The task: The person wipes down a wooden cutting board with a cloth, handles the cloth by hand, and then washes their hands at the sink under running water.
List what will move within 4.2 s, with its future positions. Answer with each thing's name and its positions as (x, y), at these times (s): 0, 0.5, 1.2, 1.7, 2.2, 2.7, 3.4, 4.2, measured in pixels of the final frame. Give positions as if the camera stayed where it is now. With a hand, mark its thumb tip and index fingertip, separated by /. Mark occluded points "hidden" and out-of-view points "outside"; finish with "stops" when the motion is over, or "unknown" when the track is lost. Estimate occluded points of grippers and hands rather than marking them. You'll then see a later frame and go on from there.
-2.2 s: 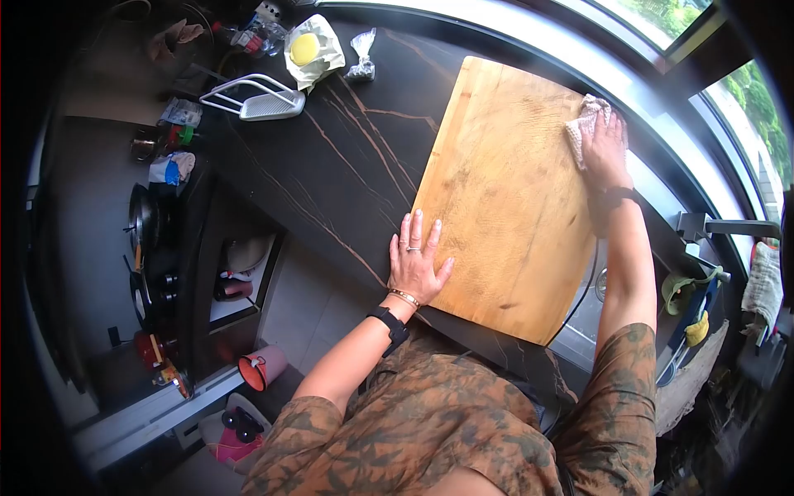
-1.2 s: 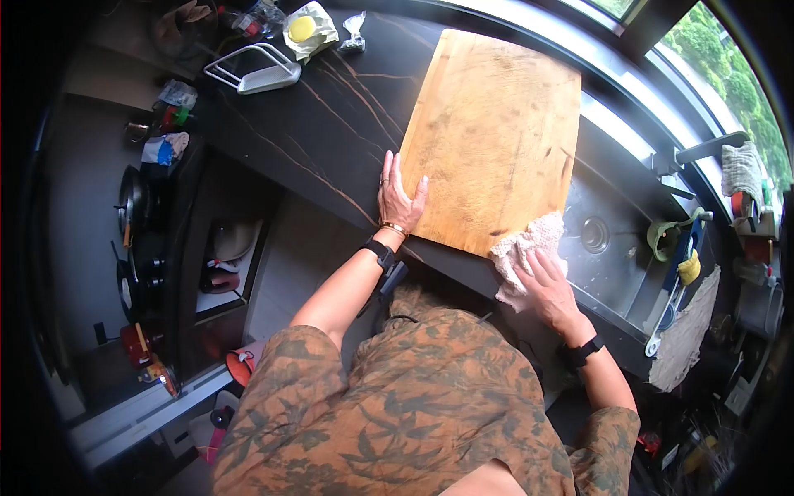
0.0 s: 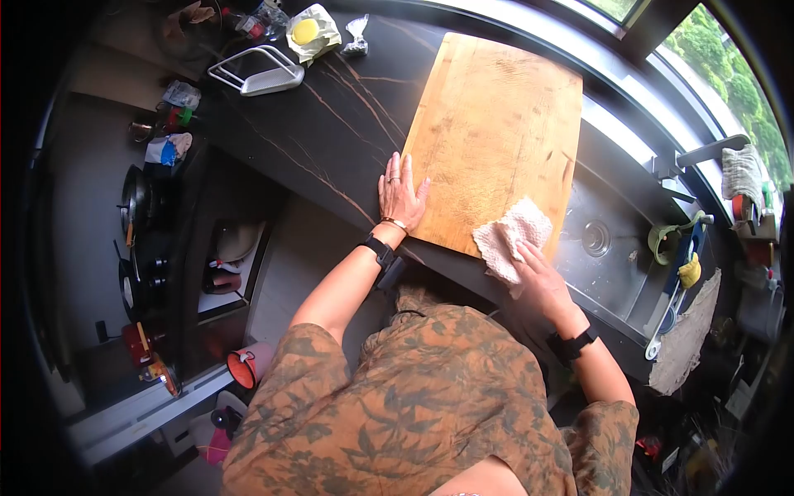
white and pink cloth: (512, 239) (534, 182) (550, 102) (547, 162) (532, 244) (556, 173) (552, 191) (612, 246)
right hand: (525, 281)/(516, 262) (517, 199)/(543, 168) (536, 101)/(559, 83) (538, 186)/(557, 162) (535, 266)/(545, 241) (556, 176)/(575, 152) (543, 222)/(562, 190) (653, 242)/(639, 200)

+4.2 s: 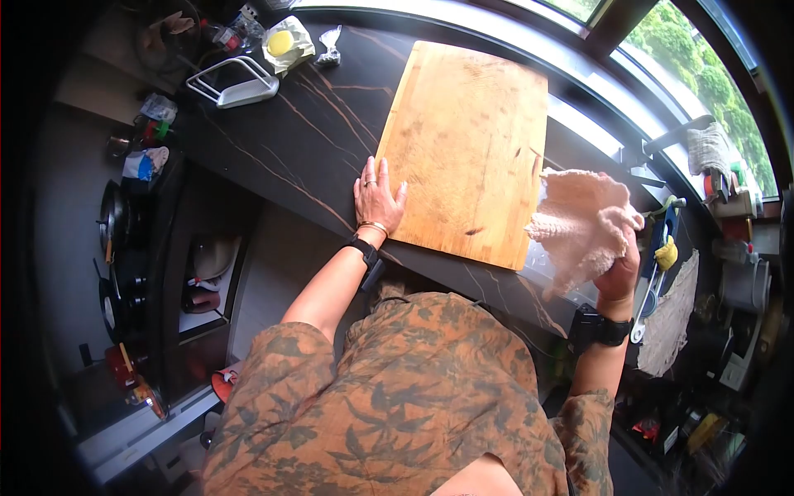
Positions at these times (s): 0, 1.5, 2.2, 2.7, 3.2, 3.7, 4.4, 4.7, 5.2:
white and pink cloth: (583, 226) (528, 71) (515, 204) (444, 203) (499, 227) (336, 218) (396, 166) (414, 104) (428, 67)
right hand: (623, 217)/(605, 181) (522, 83)/(524, 70) (510, 242)/(506, 217) (442, 253)/(430, 233) (514, 228)/(528, 206) stops

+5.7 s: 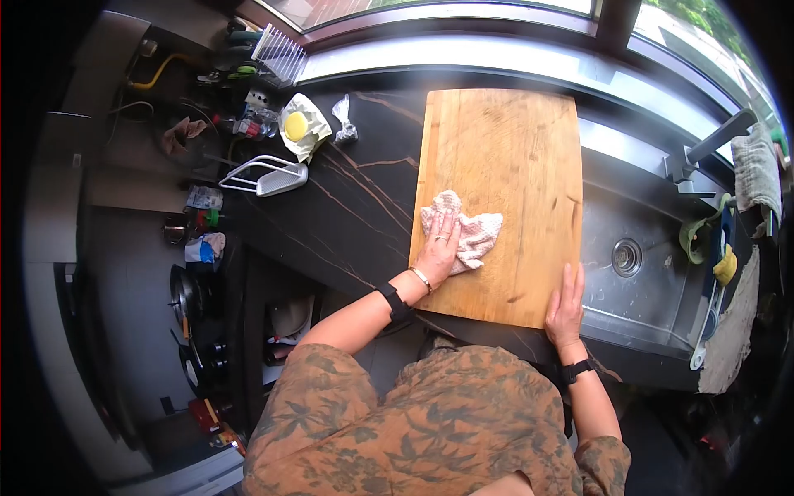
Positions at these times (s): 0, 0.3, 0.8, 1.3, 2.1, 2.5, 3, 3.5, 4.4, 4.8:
white and pink cloth: (463, 231) (465, 150) (480, 97) (552, 109) (562, 221) (566, 126) (573, 136) (552, 272) (552, 272) (430, 293)
left hand: (450, 247)/(458, 222) (454, 152)/(457, 128) (480, 96)/(475, 87) (565, 124)/(567, 106) (552, 243)/(564, 221) (564, 137)/(570, 122) (567, 156)/(580, 141) (535, 297)/(556, 280) (552, 306)/(562, 284) (415, 319)/(429, 298)
right hand: (558, 292)/(570, 264) (557, 293)/(570, 265) (557, 294)/(570, 264) (556, 293)/(569, 264) (553, 293)/(579, 265) (555, 293)/(580, 264) (556, 292)/(582, 266) (565, 294)/(590, 271) (564, 291)/(581, 270) (564, 292)/(578, 270)

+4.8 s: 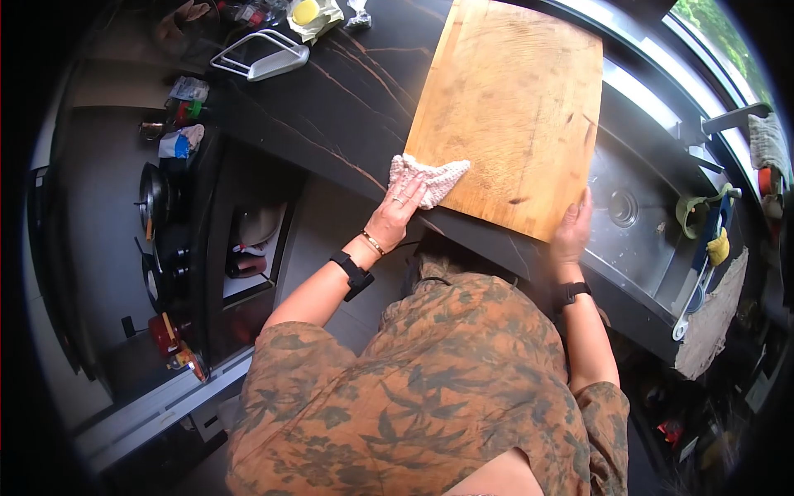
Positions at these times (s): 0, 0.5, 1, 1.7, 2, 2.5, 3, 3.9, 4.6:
white and pink cloth: (426, 180) (521, 212) (435, 198) (552, 223) (538, 201) (558, 219) (428, 186) (436, 189) (551, 188)
left hand: (403, 209)/(424, 185) (501, 238)/(517, 226) (416, 201)/(428, 197) (546, 243)/(554, 235) (540, 207)/(548, 189) (441, 220)/(421, 150) (438, 229)/(413, 148) (434, 206)/(410, 146) (444, 157)/(415, 130)
right hand: (573, 204)/(587, 189) (570, 203)/(585, 188) (567, 202)/(584, 187) (577, 205)/(587, 186) (521, 226)/(529, 193) (566, 247)/(562, 215) (438, 206)/(427, 189) (436, 209)/(426, 196) (549, 204)/(557, 177)

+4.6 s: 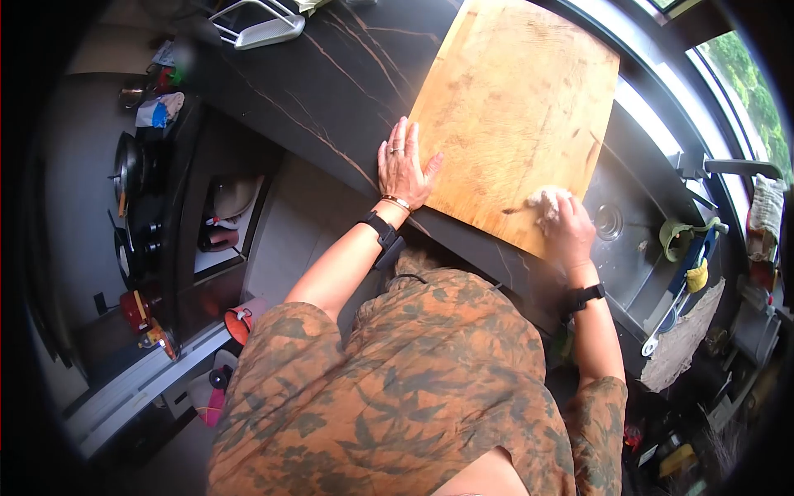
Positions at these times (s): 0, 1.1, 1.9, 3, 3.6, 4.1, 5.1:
white and pink cloth: (547, 203) (551, 240) (591, 122) (498, 212) (504, 103) (489, 130) (428, 186)
left hand: (441, 157)/(413, 123) (438, 155)/(414, 124) (434, 154)/(418, 123) (433, 155)/(417, 125) (430, 153)/(416, 124) (432, 154)/(417, 124) (427, 212)/(448, 190)
right hand: (542, 218)/(555, 194) (549, 260)/(562, 229) (595, 127)/(595, 113) (505, 237)/(493, 207) (507, 107)/(506, 79) (545, 141)/(565, 120) (544, 184)/(556, 158)

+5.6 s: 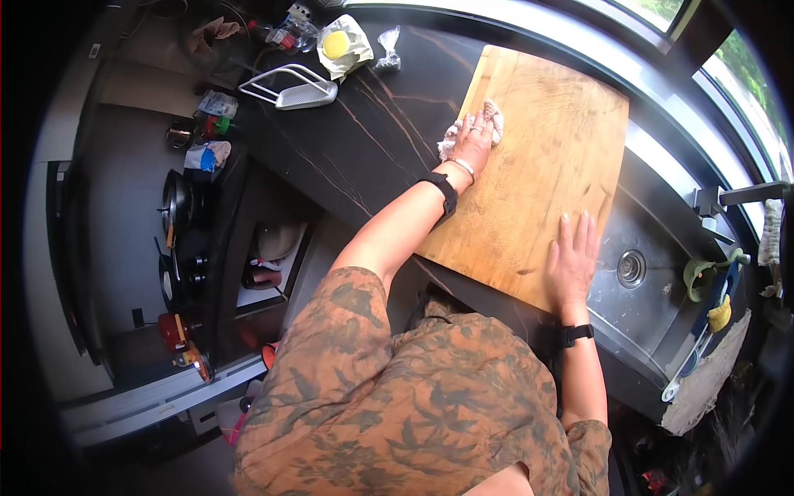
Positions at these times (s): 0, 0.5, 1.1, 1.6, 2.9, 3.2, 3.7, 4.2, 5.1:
white and pink cloth: (474, 131) (491, 58) (443, 199) (426, 214) (475, 90) (445, 165) (415, 239) (448, 166) (476, 197)
left hand: (479, 140)/(489, 120) (504, 61)/(503, 55) (443, 220)/(455, 197) (434, 218)/(430, 199) (484, 81)/(477, 75) (457, 157)/(443, 154) (438, 257)/(437, 231) (489, 164)/(487, 143) (475, 205)/(484, 191)

